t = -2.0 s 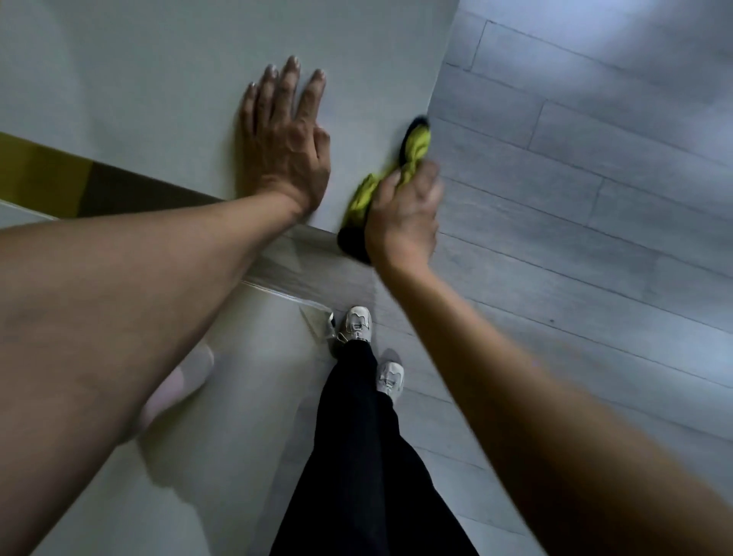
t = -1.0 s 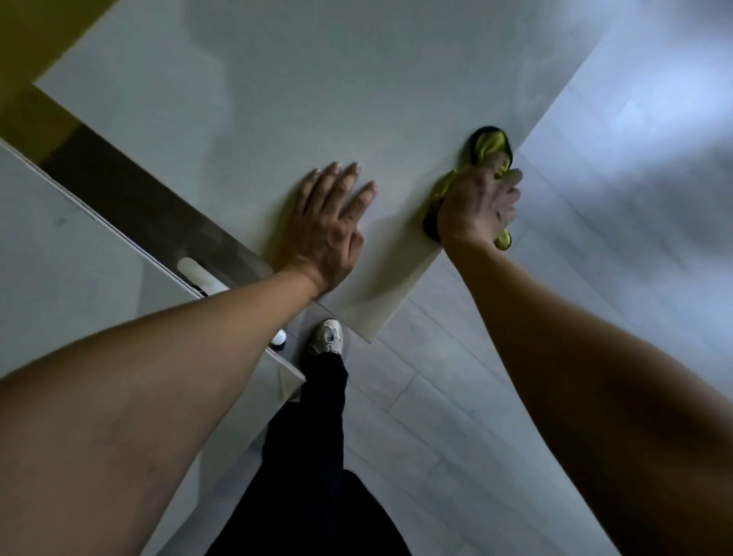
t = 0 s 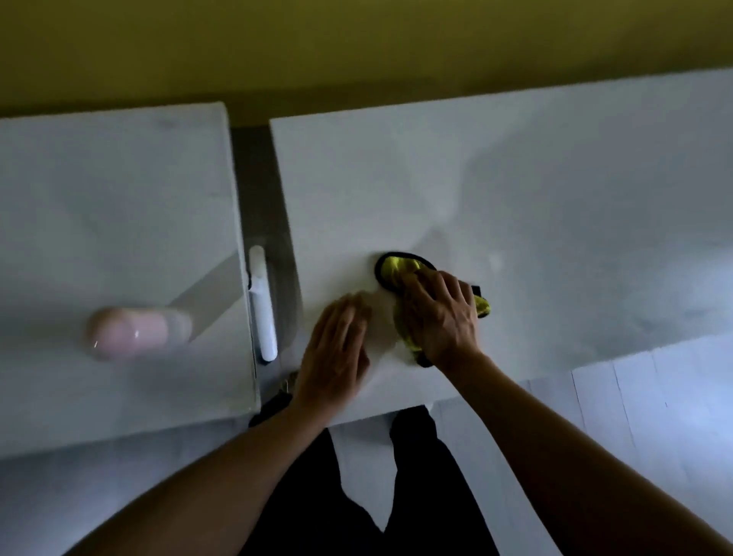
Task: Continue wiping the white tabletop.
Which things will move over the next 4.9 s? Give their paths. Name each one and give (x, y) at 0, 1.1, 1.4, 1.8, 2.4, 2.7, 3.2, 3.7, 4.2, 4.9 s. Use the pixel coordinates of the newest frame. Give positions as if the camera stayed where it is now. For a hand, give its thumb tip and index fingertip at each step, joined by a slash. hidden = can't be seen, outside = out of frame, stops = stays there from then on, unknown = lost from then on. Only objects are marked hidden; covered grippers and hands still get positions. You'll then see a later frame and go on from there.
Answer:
yellow cloth with black trim: (421, 298) (340, 318) (327, 388) (317, 304) (323, 290) (323, 293) (310, 216) (318, 248) (308, 157) (300, 143)
left hand: (360, 346)/(360, 308) (401, 372)/(362, 372) (397, 368)/(359, 375) (397, 369)/(358, 374) (397, 370)/(359, 374) (397, 367)/(359, 372) (396, 362)/(357, 376) (377, 307)/(338, 300) (378, 310)/(338, 298) (377, 228)/(334, 209)
right hand: (406, 303)/(410, 275) (335, 335)/(310, 340) (322, 428)/(313, 431) (307, 336)/(299, 335) (307, 326)/(293, 328) (309, 330)/(298, 330) (292, 239)/(285, 236) (301, 273)/(292, 273) (281, 176)/(278, 176) (269, 139)/(260, 139)

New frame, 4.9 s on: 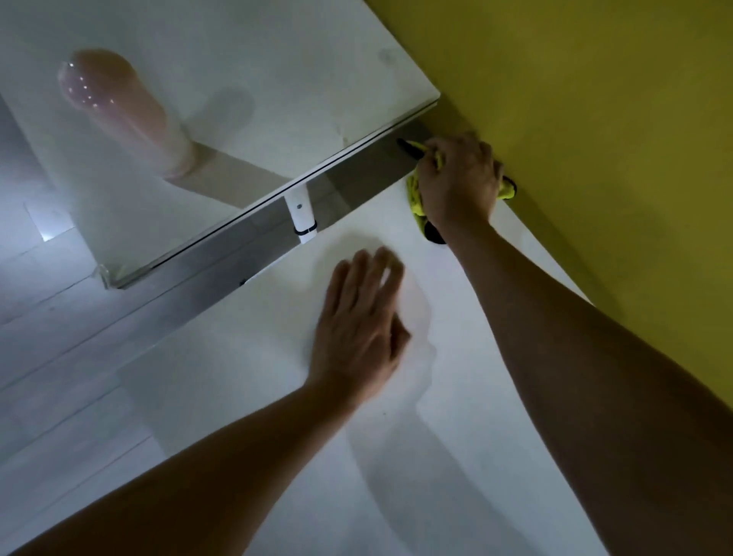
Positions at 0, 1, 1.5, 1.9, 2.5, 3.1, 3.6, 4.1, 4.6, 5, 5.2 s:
yellow cloth with black trim: (449, 189) (549, 283) (468, 188) (578, 321) (465, 192) (589, 328) (489, 223) (577, 320) (540, 279) (697, 464) (705, 471)
left hand: (396, 320)/(391, 257) (419, 304)/(413, 244) (422, 305)/(413, 245) (424, 307)/(414, 245) (421, 301)/(413, 242) (422, 305)/(416, 244) (420, 306)/(415, 246) (420, 306)/(414, 246) (424, 307)/(420, 247) (471, 358)/(494, 324) (596, 481)/(600, 422)
right hand: (431, 154)/(428, 149) (546, 251)/(545, 247) (459, 147)/(464, 147) (582, 292)/(580, 287) (457, 158)/(454, 141) (595, 294)/(597, 290) (486, 191)/(490, 180) (582, 279)/(582, 277) (545, 242)/(547, 242) (713, 429)/(696, 429) (712, 445)/(703, 423)

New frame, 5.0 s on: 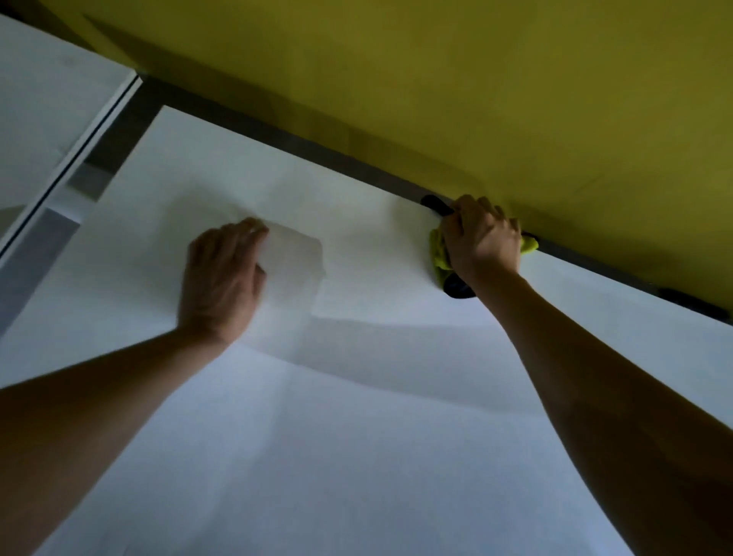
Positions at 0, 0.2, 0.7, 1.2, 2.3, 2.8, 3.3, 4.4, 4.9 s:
yellow cloth with black trim: (470, 246) (470, 248) (397, 221) (470, 243) (563, 280) (463, 246) (529, 272) (675, 326) (632, 310)
left hand: (248, 265)/(256, 229) (387, 299)/(380, 257) (386, 305)/(379, 256) (389, 307)/(379, 255) (391, 304)/(371, 248) (385, 303)/(369, 249) (387, 303)/(377, 251) (580, 376)/(569, 324) (576, 376)/(569, 323)
right hand: (459, 214)/(460, 222) (455, 224)/(457, 215) (383, 198)/(386, 183) (462, 220)/(458, 214) (553, 252)/(545, 240) (452, 220)/(452, 202) (519, 244)/(518, 230) (673, 293)/(662, 295) (623, 280)/(610, 273)

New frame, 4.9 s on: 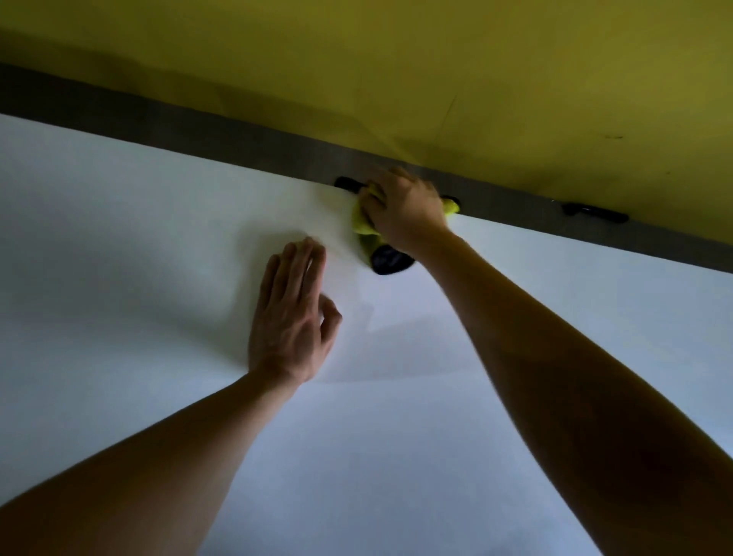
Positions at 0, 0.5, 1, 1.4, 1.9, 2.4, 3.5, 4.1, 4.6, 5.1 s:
yellow cloth with black trim: (392, 222) (432, 231) (465, 239) (474, 240) (413, 228) (598, 270) (617, 271) outside (607, 275) outside
left hand: (322, 297)/(312, 247) (323, 296)/(314, 245) (321, 298)/(312, 247) (324, 298)/(314, 246) (333, 310)/(358, 267) (532, 350)/(523, 300) stops
right hand: (369, 193)/(369, 189) (411, 197)/(412, 196) (453, 210)/(452, 204) (458, 208)/(460, 204) (391, 198)/(393, 193) (586, 237)/(580, 234) (608, 237)/(600, 231) outside/(728, 263) (597, 244)/(591, 236) outside

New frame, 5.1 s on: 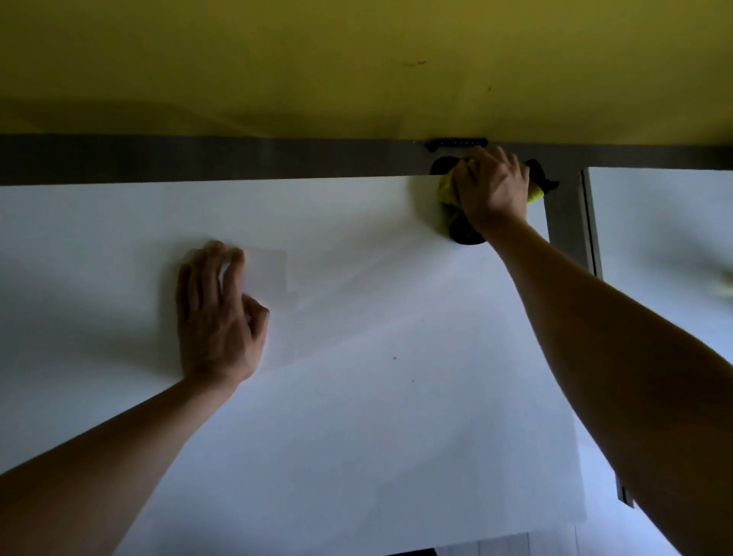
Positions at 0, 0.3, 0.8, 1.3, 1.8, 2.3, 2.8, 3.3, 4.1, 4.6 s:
yellow cloth with black trim: (483, 197) (429, 204) (494, 197) (454, 196) (532, 240) (531, 255) (535, 299) (554, 426) (689, 477) (685, 393)
left hand: (243, 299)/(231, 253) (249, 295)/(244, 255) (441, 294)/(439, 251) (441, 291)/(439, 249) (445, 292)/(445, 248) (445, 293)/(446, 248) (446, 295)/(448, 250) (448, 297)/(450, 255) (556, 440)/(532, 389) (577, 405)/(560, 363)
right hand: (467, 164)/(469, 167) (408, 184)/(415, 179) (480, 170)/(479, 167) (431, 172)/(429, 168) (549, 205)/(548, 208) (541, 227)/(556, 217) (545, 271)/(560, 258) (562, 400)/(568, 391) (701, 466)/(698, 433) (657, 395)/(667, 354)

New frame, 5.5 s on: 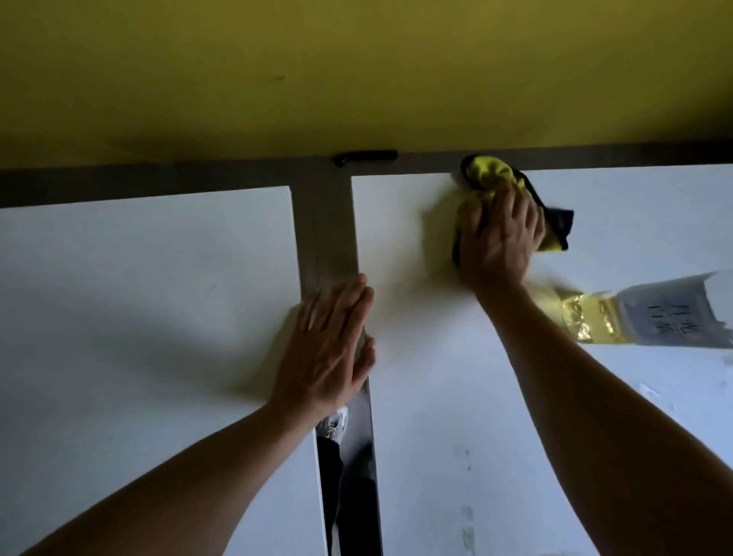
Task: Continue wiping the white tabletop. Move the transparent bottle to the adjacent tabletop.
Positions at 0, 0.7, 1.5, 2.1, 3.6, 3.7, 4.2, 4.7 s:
yellow cloth with black trim: (510, 209) (506, 224) (438, 328) (532, 400) (636, 443) (634, 439) (653, 353) (637, 370)
transparent bottle with blue cap: (670, 313) (670, 313) (670, 313) (670, 313) (670, 313) (679, 302) (553, 302) (520, 290)
left hand: (367, 337)/(363, 289) (364, 333)/(363, 288) (380, 446)/(363, 396) (348, 461)/(365, 419) (666, 368)/(616, 277) (677, 350)/(638, 268) (563, 340)/(532, 272) (529, 328)/(495, 272)
right hand: (481, 202)/(507, 185) (476, 222)/(499, 193) (411, 341)/(424, 302) (492, 406)/(519, 367) (600, 441)/(630, 405) (596, 438)/(627, 405) (620, 341)/(644, 312) (602, 366)/(621, 332)

